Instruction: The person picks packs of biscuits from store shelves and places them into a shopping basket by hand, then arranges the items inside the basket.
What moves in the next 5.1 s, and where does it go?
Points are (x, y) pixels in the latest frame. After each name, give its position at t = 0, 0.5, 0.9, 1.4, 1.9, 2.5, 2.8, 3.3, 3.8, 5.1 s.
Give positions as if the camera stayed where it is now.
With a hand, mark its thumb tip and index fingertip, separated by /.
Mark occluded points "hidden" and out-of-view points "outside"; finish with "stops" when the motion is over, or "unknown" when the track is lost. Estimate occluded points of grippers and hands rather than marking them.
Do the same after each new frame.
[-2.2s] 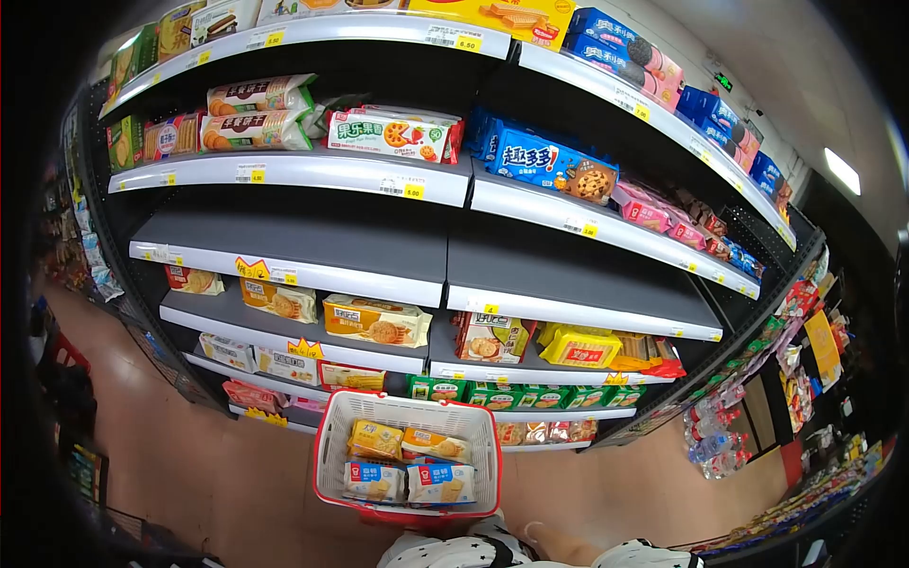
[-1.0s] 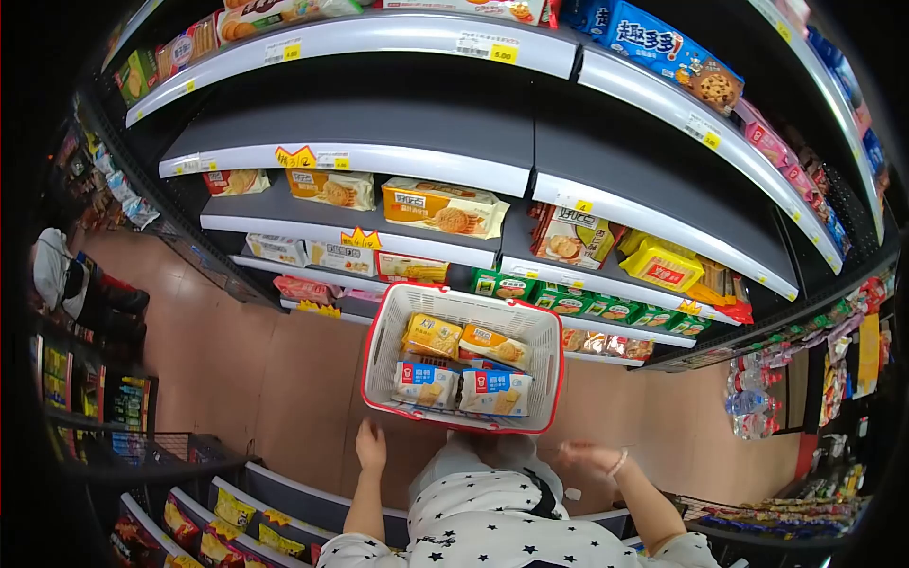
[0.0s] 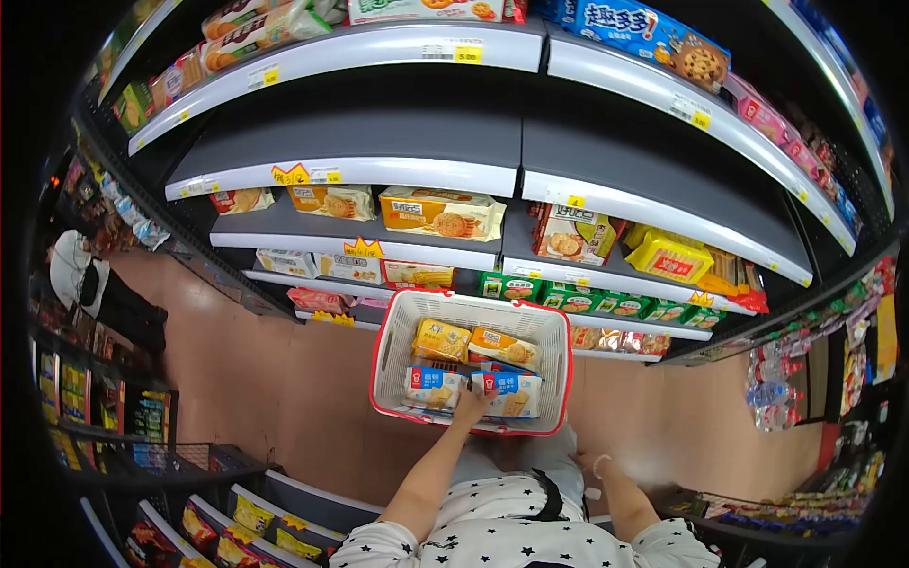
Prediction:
blue and white cracker pack: (507, 395) (508, 386) (489, 373) (764, 282) (788, 232) (787, 222) (787, 222) (787, 222) (787, 222) hidden
blue and white cracker pack: (433, 388) (433, 388) (433, 388) (433, 388) (433, 388) (433, 388) (433, 388) (443, 385) (490, 368) (793, 233)
left hand: (496, 390)/(460, 378) (497, 395)/(485, 397) (487, 385)/(477, 390) (750, 289)/(743, 272) (789, 227)/(779, 203) (635, 364)/(643, 356) (456, 387)/(438, 375) (436, 382)/(416, 390) (486, 385)/(453, 369) (783, 244)/(781, 211)
right hand: (567, 457)/(575, 458) (586, 480)/(585, 484) (622, 442)/(620, 445) (785, 307)/(783, 279) (792, 231)/(799, 226) (802, 265)/(809, 267) (587, 347)/(587, 338) (451, 391)/(459, 389) (501, 381)/(503, 371) (795, 232)/(806, 232)

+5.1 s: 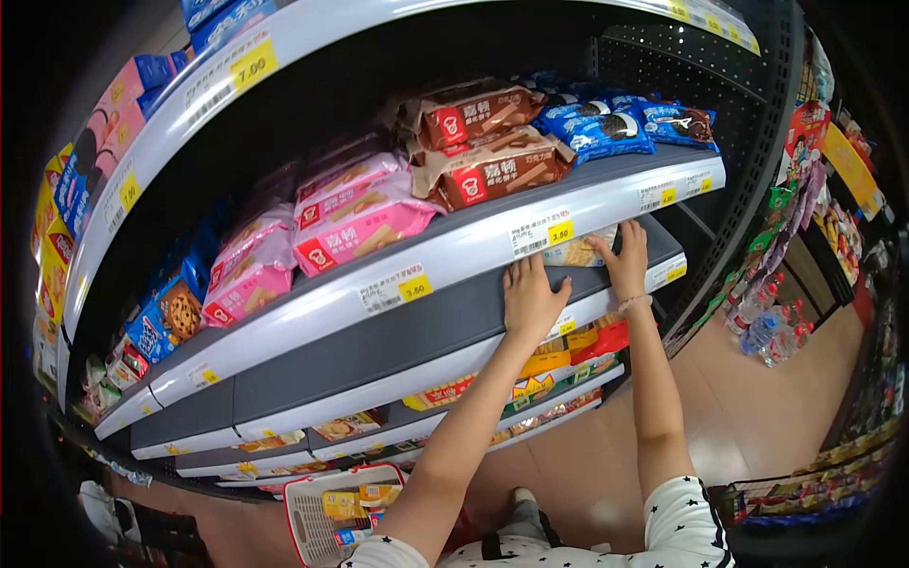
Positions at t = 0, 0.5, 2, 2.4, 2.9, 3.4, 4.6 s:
blue and white cracker pack: (579, 250) (577, 246) hidden hidden hidden (535, 250) (535, 250)
blue and white cracker pack: (389, 528) (389, 528) (389, 528) (389, 528) (389, 528) (389, 528) (366, 516)
left hand: (566, 283)/(532, 242) (561, 284)/(521, 244) (560, 247)/(539, 230) (551, 249)/(529, 231) (550, 323)/(537, 280) (371, 545)/(361, 527) (372, 539)/(352, 524)
right hand: (589, 241)/(617, 218) (629, 202)/(643, 196) unknown

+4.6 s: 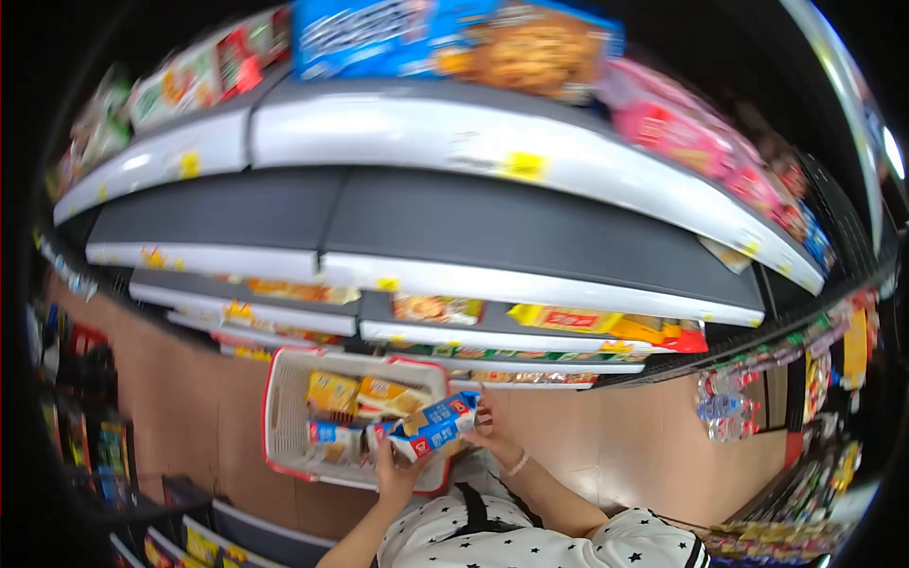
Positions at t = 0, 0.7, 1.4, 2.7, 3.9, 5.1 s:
blue and white cracker pack: (433, 427) (744, 279) (728, 266) stops
blue and white cracker pack: (379, 437) (379, 437) (379, 437) (389, 444) (539, 213) hidden
left hand: (431, 458)/(406, 434) (706, 292)/(703, 249) (695, 325)/(704, 296) (390, 443)/(371, 439) (529, 210)/(497, 177) (505, 207)/(474, 177)
right hand: (462, 436)/(478, 393) (747, 291)/(767, 284) (750, 295)/(771, 295) (387, 437)/(400, 434) (565, 208)/(577, 195) (585, 163)/(599, 153)

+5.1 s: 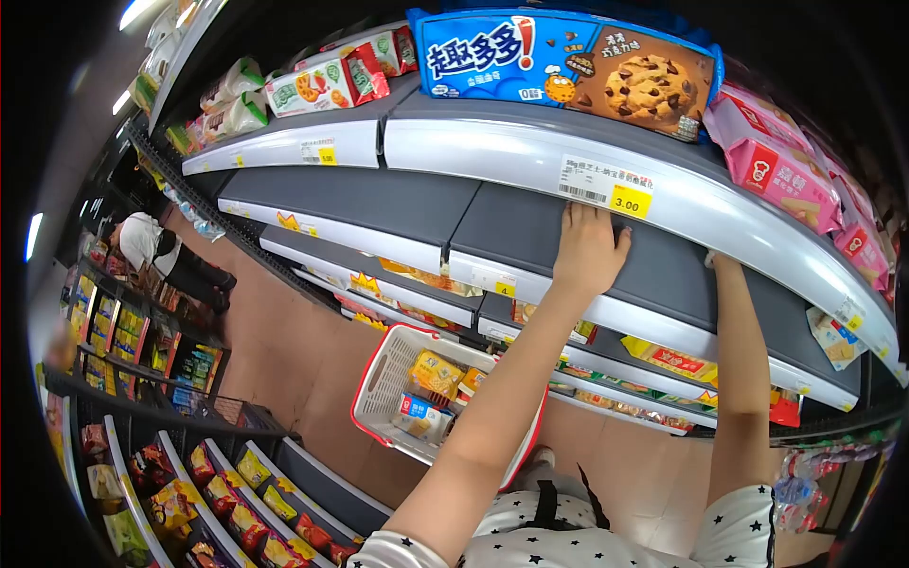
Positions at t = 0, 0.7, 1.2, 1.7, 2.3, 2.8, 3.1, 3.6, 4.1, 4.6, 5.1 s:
blue and white cracker pack: (482, 438) (482, 438) (486, 439) (480, 438) (554, 401) (679, 249) (675, 240) (668, 226) (661, 211) stops
blue and white cracker pack: (422, 419) (422, 419) (422, 419) (422, 419) (422, 419) (422, 419) (422, 419) (422, 419) (419, 413) (431, 418) (467, 407)
left hand: (627, 235)/(601, 200) (464, 444)/(468, 432) (460, 431)/(455, 429) (474, 433)/(458, 427) (532, 431)/(504, 378) (665, 229)/(644, 200) (661, 232)/(654, 209) (577, 378)/(576, 343) (407, 409)/(387, 396) (422, 411)/(402, 401) (468, 443)/(448, 413)
right hand: (715, 198)/(730, 189) (652, 409)/(653, 397) (495, 450)/(512, 445) (479, 422)/(487, 430) (556, 431)/(594, 409) (697, 239)/(706, 220) (703, 238)/(704, 227) (743, 252)/(747, 241) (461, 419)/(470, 412) (434, 435)/(443, 435) (465, 430)/(469, 419)

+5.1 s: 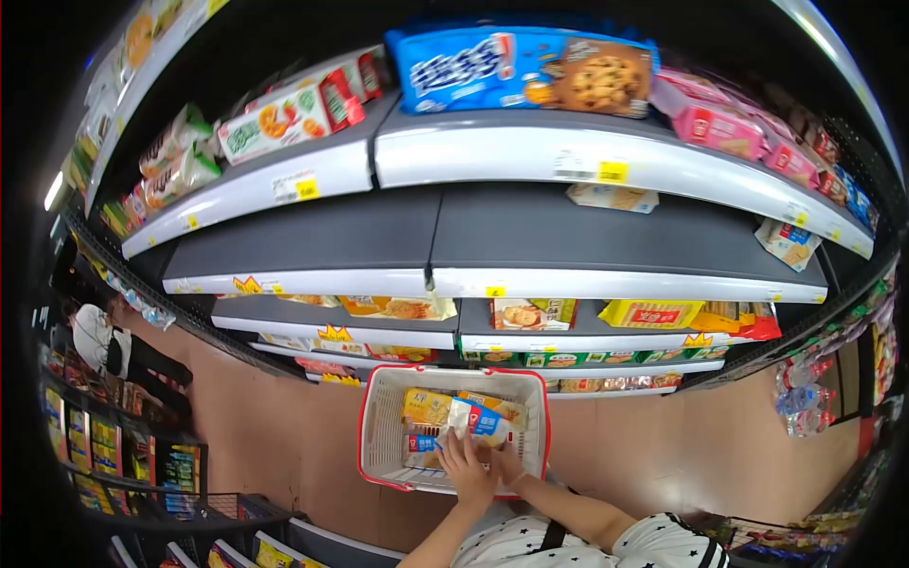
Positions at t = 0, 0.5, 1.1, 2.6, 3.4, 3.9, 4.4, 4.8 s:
blue and white cracker pack: (477, 423) (671, 222) (643, 216) (586, 200) stops
blue and white cracker pack: (423, 450) (423, 450) (423, 450) (453, 440) (643, 228) (625, 226) stops
orange and cream biscuit pack: (500, 408) (500, 408) (500, 408) (500, 408) (500, 408) (500, 408) (491, 409) (479, 426)
left hand: (495, 455)/(467, 432) (660, 279)/(632, 233) (624, 215)/(611, 211) (446, 463)/(444, 453) (623, 266)/(592, 221) (472, 433)/(463, 418) (382, 457)/(382, 448) (409, 446)/(398, 428)
right hand: (482, 447)/(481, 436) (673, 254)/(711, 233) (668, 213)/(697, 201) (470, 451)/(482, 433) (657, 254)/(678, 233) (546, 404)/(558, 381) (503, 426)/(510, 398) (488, 457)/(504, 427)

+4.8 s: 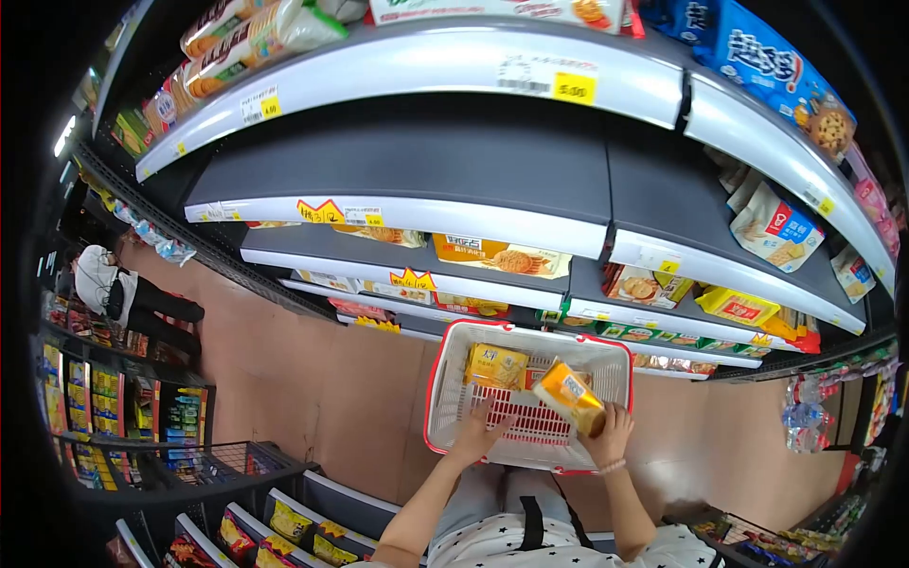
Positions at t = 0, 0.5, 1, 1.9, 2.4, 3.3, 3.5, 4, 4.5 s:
orange and cream biscuit pack: (571, 398) (530, 349) (501, 176) (491, 156) stops
red and cream biscuit pack: (534, 379) (534, 379) (534, 379) (534, 379) (549, 384) (574, 404) (518, 401) (345, 164) (346, 157)
left hand: (508, 421)/(491, 398) (479, 375)/(473, 349) (423, 159)/(418, 149) (435, 157)/(415, 127) (522, 425)/(529, 402) (512, 404)/(504, 364) (469, 399)/(471, 350) (278, 185)/(262, 152) (284, 149)/(274, 137)
right hand: (581, 431)/(606, 402) (581, 374)/(640, 323) (532, 166)/(563, 156) (601, 325)/(632, 314) (565, 389)/(562, 394) (584, 408)/(603, 407) (523, 410)/(547, 402) (318, 194)/(345, 148) (326, 162)/(363, 118)

